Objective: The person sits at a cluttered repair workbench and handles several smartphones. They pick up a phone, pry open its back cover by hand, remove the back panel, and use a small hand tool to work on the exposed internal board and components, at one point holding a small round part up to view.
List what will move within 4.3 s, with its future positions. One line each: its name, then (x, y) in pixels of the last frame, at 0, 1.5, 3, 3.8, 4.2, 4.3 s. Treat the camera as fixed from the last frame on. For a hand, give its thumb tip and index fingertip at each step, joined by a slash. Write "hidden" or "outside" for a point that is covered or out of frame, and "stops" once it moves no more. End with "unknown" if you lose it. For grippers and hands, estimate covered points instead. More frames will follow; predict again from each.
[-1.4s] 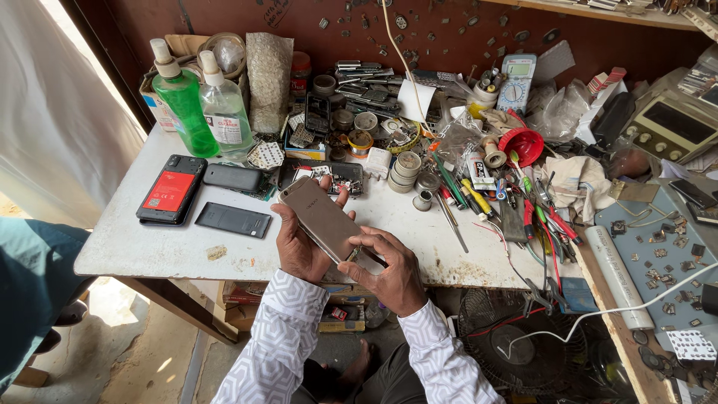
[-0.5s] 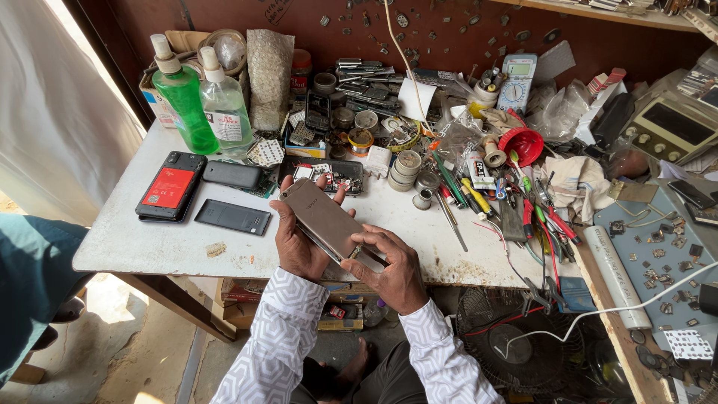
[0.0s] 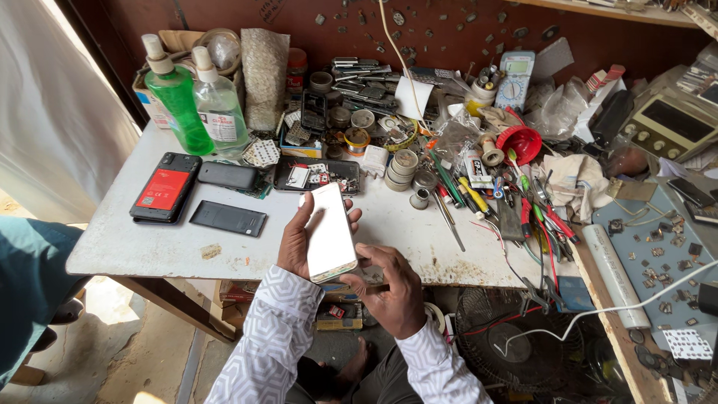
smartphone body with circuit board: (330, 232) (334, 232) (338, 234) (347, 237) (338, 227) (340, 228)
rose-gold phone back cover: hidden (337, 229) (398, 230) (386, 247) stops
flat dark pry tool: hidden (368, 263) (436, 258) (386, 233) (464, 232) (452, 236)
left hand: (304, 196)/(335, 192) (293, 195)/(329, 186) (277, 203)/(342, 194) (345, 235)/(338, 196) (338, 227)/(329, 198) (339, 228)/(330, 199)
right hand: (342, 281)/(361, 246) (331, 278)/(367, 223) (443, 212)/(413, 224) (394, 243)/(399, 223) (464, 240)/(459, 223) (452, 243)/(450, 227)

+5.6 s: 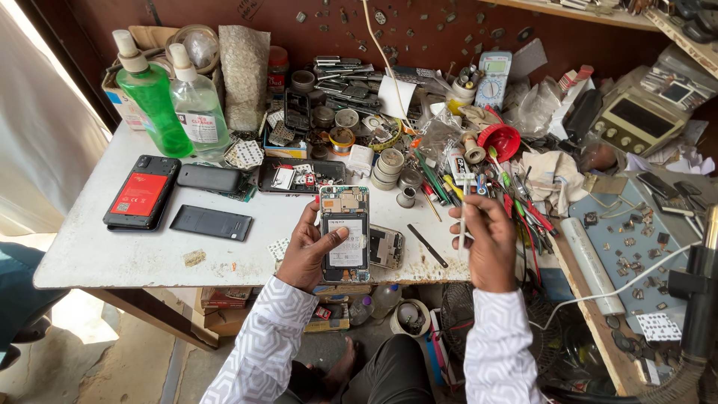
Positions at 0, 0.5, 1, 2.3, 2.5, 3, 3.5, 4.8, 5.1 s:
smartphone body with circuit board: (344, 233) (345, 232) (348, 231) (351, 230) (350, 231) (350, 232) (346, 226) (333, 217) (331, 217)
black phone battery with white label: (346, 241) (345, 238) (348, 238) (349, 239) (349, 239) (349, 241) (346, 235) (409, 192) (385, 230)
silver metal tweezers: (463, 219) (454, 211) (412, 217) (378, 191) (378, 192) (377, 198) (407, 215) (442, 191) (405, 210)
left hand: (345, 233)/(335, 201) (344, 229)/(335, 196) (349, 232)/(338, 196) (349, 231)/(338, 197) (349, 230)/(340, 197) (348, 232)/(338, 198) (344, 230)/(329, 193) (304, 209)/(309, 185) (294, 211)/(304, 186)
right hand: (470, 212)/(469, 199) (455, 218)/(444, 208) (410, 216)/(397, 208) (372, 193)/(377, 184) (373, 192)/(379, 184) (378, 197)/(378, 194) (397, 214)/(390, 210) (424, 191)/(432, 182) (394, 216)/(395, 209)

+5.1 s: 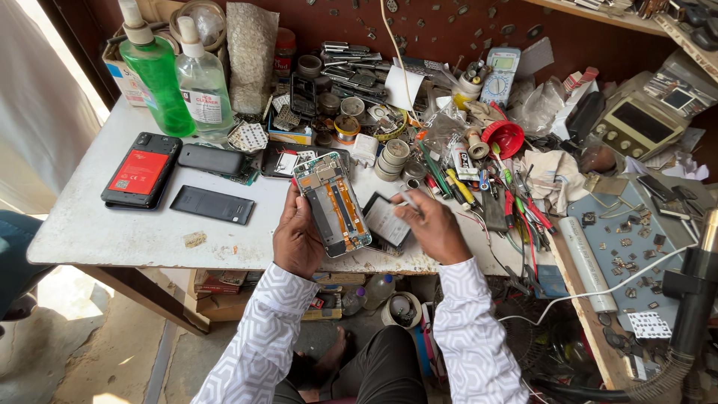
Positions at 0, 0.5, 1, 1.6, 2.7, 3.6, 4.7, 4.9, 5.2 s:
smartphone body with circuit board: (333, 205) (337, 208) (349, 221) (350, 222) (347, 222) (347, 223) (348, 224) stops
black phone battery with white label: (387, 220) (377, 232) (385, 236) stops
silver metal tweezers: (408, 201) (385, 210) (447, 197) (401, 201) (411, 209) (402, 202) (417, 177) (413, 157) (411, 154)
left hand: (297, 197)/(307, 172) (304, 200)/(311, 177) (335, 212)/(335, 183) (340, 210)/(341, 185) (341, 207)/(341, 186) (336, 204)/(338, 184) (342, 208)/(343, 186) stops
right hand: (396, 207)/(397, 200) (379, 221)/(382, 211) (432, 207)/(434, 189) (390, 203)/(394, 193) (401, 210)/(405, 202) (402, 206)/(403, 197) (409, 180)/(418, 166) (399, 169)/(403, 150) (404, 162)/(397, 154)

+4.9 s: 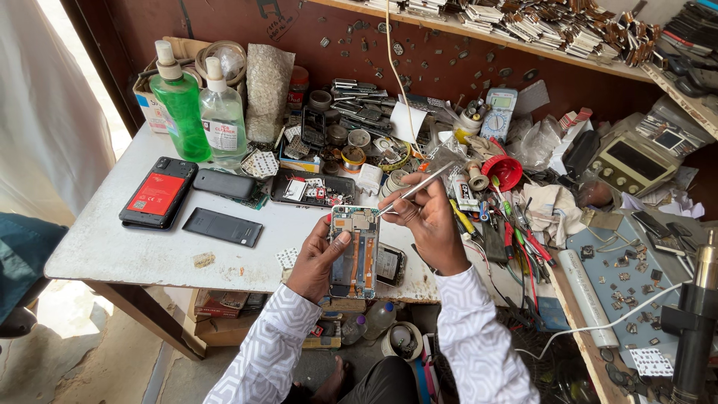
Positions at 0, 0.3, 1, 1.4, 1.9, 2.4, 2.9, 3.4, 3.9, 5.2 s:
silver metal tweezers: (415, 189) (413, 186) (404, 186) (415, 181) (411, 196) (404, 192) (406, 191) (411, 192) (410, 195) (417, 233)
right hand: (402, 200)/(406, 182) (406, 193)/(400, 186) (400, 192)/(394, 188) (408, 189)/(402, 184) (404, 207)/(398, 202) (403, 199)/(396, 198) (405, 202)/(397, 203) (408, 209)/(402, 210) (407, 209)/(400, 205) (397, 233)/(400, 225)

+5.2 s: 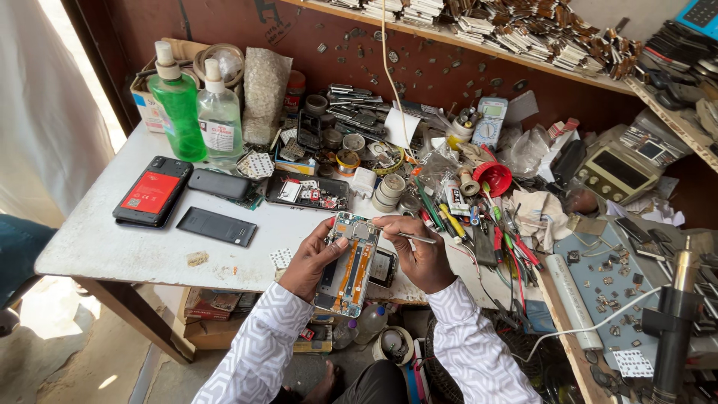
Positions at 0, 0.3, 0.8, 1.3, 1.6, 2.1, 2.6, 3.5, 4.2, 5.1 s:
silver metal tweezers: (406, 235) (400, 252) (398, 264) (403, 234) (400, 239) (410, 215) (427, 223) (418, 227) (420, 223) (414, 221)
right hand: (387, 235)/(390, 227) (385, 244)/(384, 240) (384, 249)/(379, 246) (390, 236)/(397, 228) (386, 238)/(394, 231) (395, 218)/(397, 211) (416, 225)/(418, 218) (401, 228)/(406, 220) (407, 223)/(408, 218) (406, 224)/(407, 217)

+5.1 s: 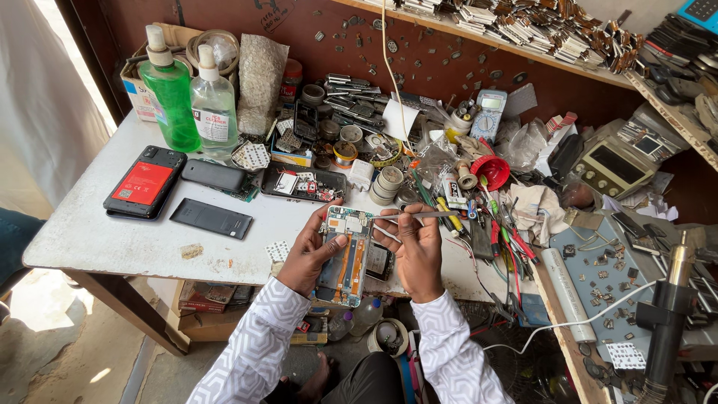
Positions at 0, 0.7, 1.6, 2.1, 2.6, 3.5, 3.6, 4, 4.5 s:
smartphone body with circuit board: (342, 256) (346, 259) (351, 264) stops
silver metal tweezers: (414, 215) (428, 211) (391, 196) (391, 190) (390, 189) (388, 187) (388, 190) (396, 200) (398, 194)
left hand: (347, 239)/(340, 201) (352, 244)/(342, 202) (357, 251)/(354, 215) (358, 252)/(356, 215) (356, 249)/(348, 213) (355, 252)/(348, 222) (354, 251)/(345, 220) (355, 252)/(346, 223) (355, 254)/(349, 224)
right hand: (406, 218)/(406, 211) (413, 212)/(413, 203) (379, 207)/(380, 199) (382, 201)/(383, 192) (381, 198)/(381, 190) (380, 195)/(380, 187) (383, 198)/(382, 191) (385, 208)/(388, 201) (386, 203)/(386, 198)

